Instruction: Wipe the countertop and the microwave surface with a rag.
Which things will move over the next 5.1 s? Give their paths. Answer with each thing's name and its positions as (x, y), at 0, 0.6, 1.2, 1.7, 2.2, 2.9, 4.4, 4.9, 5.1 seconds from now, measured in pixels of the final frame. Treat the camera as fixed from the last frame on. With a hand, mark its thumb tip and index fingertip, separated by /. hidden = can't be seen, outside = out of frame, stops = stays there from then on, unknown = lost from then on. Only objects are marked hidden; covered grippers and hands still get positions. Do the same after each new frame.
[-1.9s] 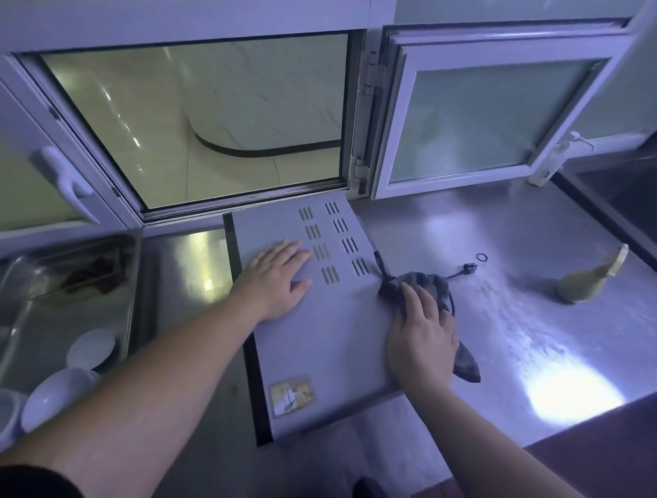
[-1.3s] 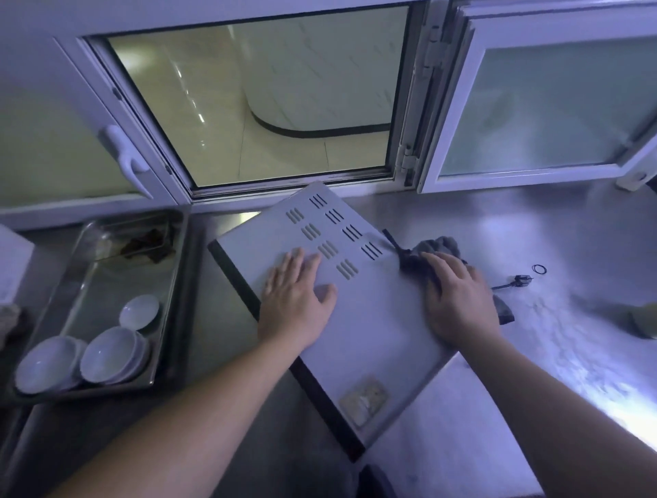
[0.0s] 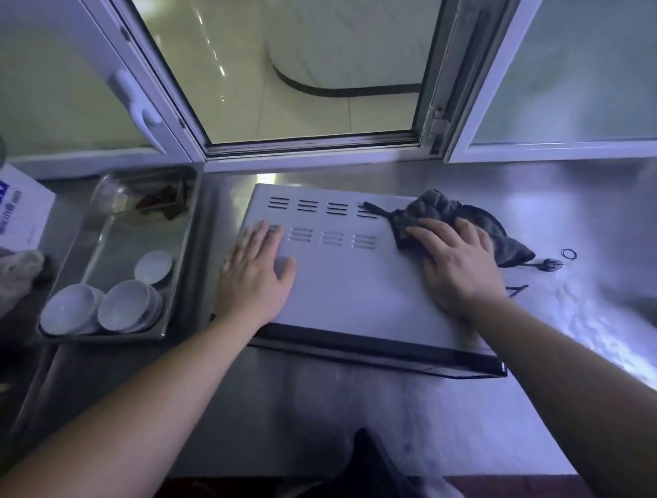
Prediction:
silver microwave oven: (354, 282) (368, 279) (382, 266) stops
dark grey and purple rag: (457, 224) (454, 214) (285, 270) (161, 320) (157, 345) (207, 353) (236, 234) (222, 331) (217, 355)
left hand: (286, 259)/(276, 226) (289, 267)/(274, 236) (244, 263)/(252, 252) (137, 295)/(188, 288) (155, 331)/(151, 314) (203, 340)/(205, 321) (227, 214)/(236, 211) (212, 316)/(222, 306) (207, 340)/(216, 331)
right hand: (428, 254)/(417, 229) (430, 245)/(414, 222) (293, 240)/(281, 221) (165, 288)/(164, 278) (216, 268)/(218, 252) (260, 230)/(275, 204) stops

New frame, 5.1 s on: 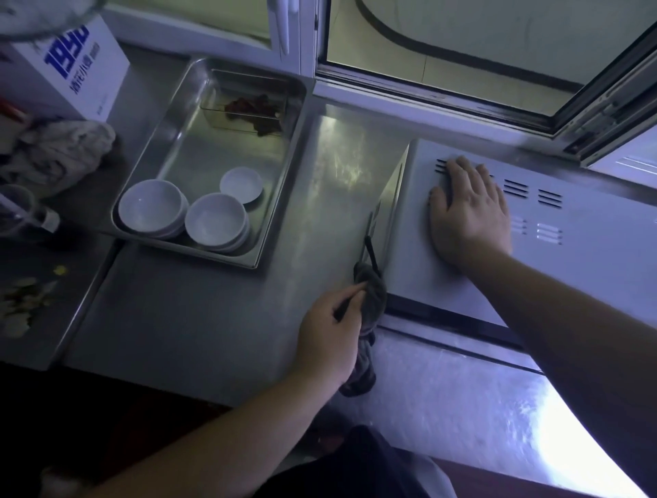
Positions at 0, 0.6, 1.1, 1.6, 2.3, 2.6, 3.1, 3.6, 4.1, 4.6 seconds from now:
dark grey and purple rag: (369, 313) (378, 230) (383, 192) (366, 266) (361, 280) (371, 234) (368, 238) (346, 329) (361, 253) (358, 236)
left hand: (359, 293)/(370, 286) (376, 200)/(378, 201) (391, 151)/(394, 171) (369, 245)/(376, 246) (361, 258)/(364, 254) (375, 206)/(377, 206) (372, 212)/(376, 214) (347, 302)/(354, 296) (364, 228)/(369, 233) (364, 204)/(361, 211)

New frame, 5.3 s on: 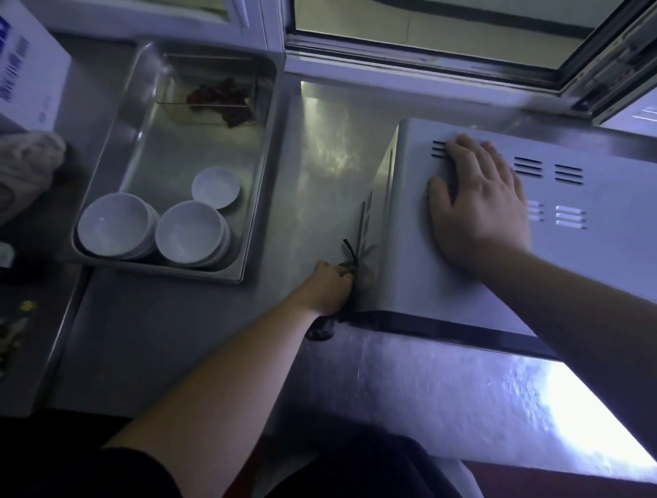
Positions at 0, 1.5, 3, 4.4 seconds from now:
dark grey and purple rag: (339, 308) (378, 279) (376, 245) (387, 189)
left hand: (346, 274)/(342, 279) (379, 284)/(378, 253) (370, 252)/(377, 226) (373, 198)/(380, 174)

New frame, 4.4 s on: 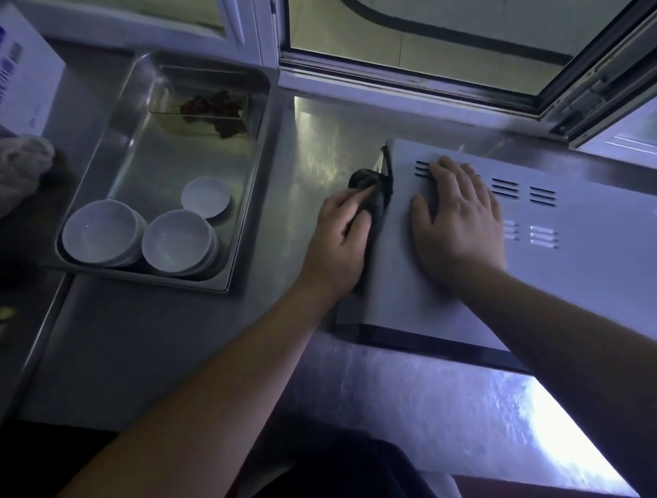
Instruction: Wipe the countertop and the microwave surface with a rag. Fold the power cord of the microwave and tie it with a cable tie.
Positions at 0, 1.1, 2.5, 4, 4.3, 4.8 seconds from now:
dark grey and purple rag: (372, 205) (340, 289) (329, 295) (401, 449) outside outside
left hand: (359, 213)/(366, 190) (344, 240)/(349, 255) (337, 252)/(335, 259) (438, 419)/(428, 403) outside/(571, 487) outside
right hand: (422, 195)/(439, 163) (422, 195)/(437, 164) (422, 196)/(439, 163) (475, 487)/(467, 435) outside outside

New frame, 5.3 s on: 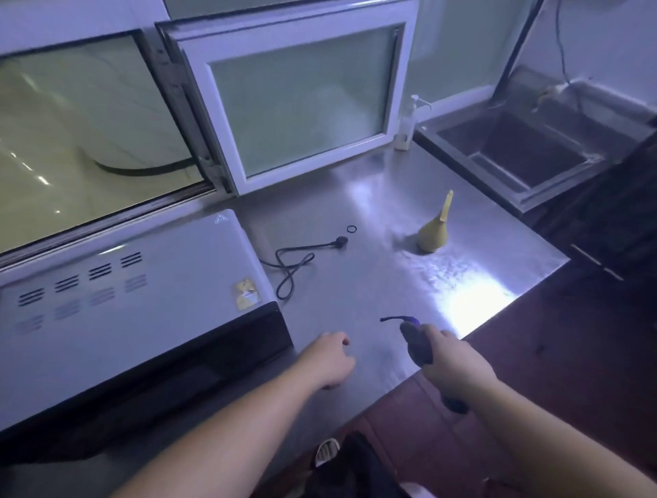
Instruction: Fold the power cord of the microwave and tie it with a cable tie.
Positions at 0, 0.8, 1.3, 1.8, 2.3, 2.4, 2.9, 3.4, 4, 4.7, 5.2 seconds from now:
dark grey and purple rag: (423, 351) (372, 280) (370, 281) (385, 282) stops
black power cord with plug: (296, 262) (296, 262) (300, 248) (292, 250) (302, 238) (307, 235) (317, 236) (320, 210) (324, 218) (340, 225) (340, 219)
left hand: (348, 355)/(348, 341) (338, 287)/(329, 281) (319, 276)/(306, 271) (298, 272)/(284, 272) (292, 255)/(296, 248) (296, 253)/(299, 247) (309, 252)/(307, 249) (313, 216)/(318, 208) (336, 217)/(335, 221) (340, 230)/(334, 232) (343, 218)/(339, 231)
right hand: (428, 359)/(423, 343) (392, 279)/(372, 267) (380, 284)/(366, 267) (335, 247)/(326, 243) (349, 245)/(344, 245) (355, 243)/(350, 245) (353, 235)/(344, 237) (337, 223)/(333, 215) (347, 199)/(342, 202) (342, 219)/(349, 225) (338, 211)/(342, 223)

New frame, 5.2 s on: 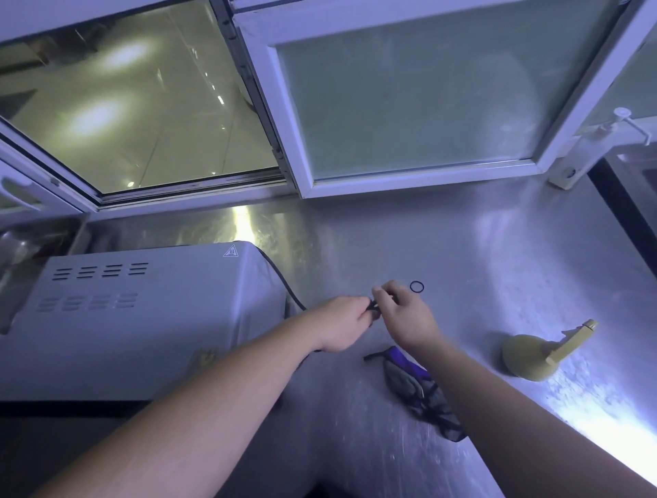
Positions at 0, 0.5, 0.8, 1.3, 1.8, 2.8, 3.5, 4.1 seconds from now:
black power cord with plug: (372, 306) (374, 313) (375, 297) (361, 288) (357, 280) (363, 291) (376, 304) (367, 289)
small black ring cable tie: (417, 286) (417, 286) (417, 286) (416, 287) (395, 288) (376, 304) (388, 301) (367, 309)
left hand: (375, 307)/(364, 320) (372, 311)/(360, 317) (374, 296)/(362, 305) (360, 288)/(350, 301) (353, 283)/(346, 299) (371, 297)/(353, 311) (360, 302)/(352, 317) (355, 292)/(355, 303)
right hand: (378, 288)/(377, 307) (386, 316)/(389, 308) (386, 293)/(388, 300) (433, 284)/(434, 287) (401, 284)/(408, 289) (385, 303)/(383, 308) (398, 290)/(393, 295) (369, 314)/(366, 317)

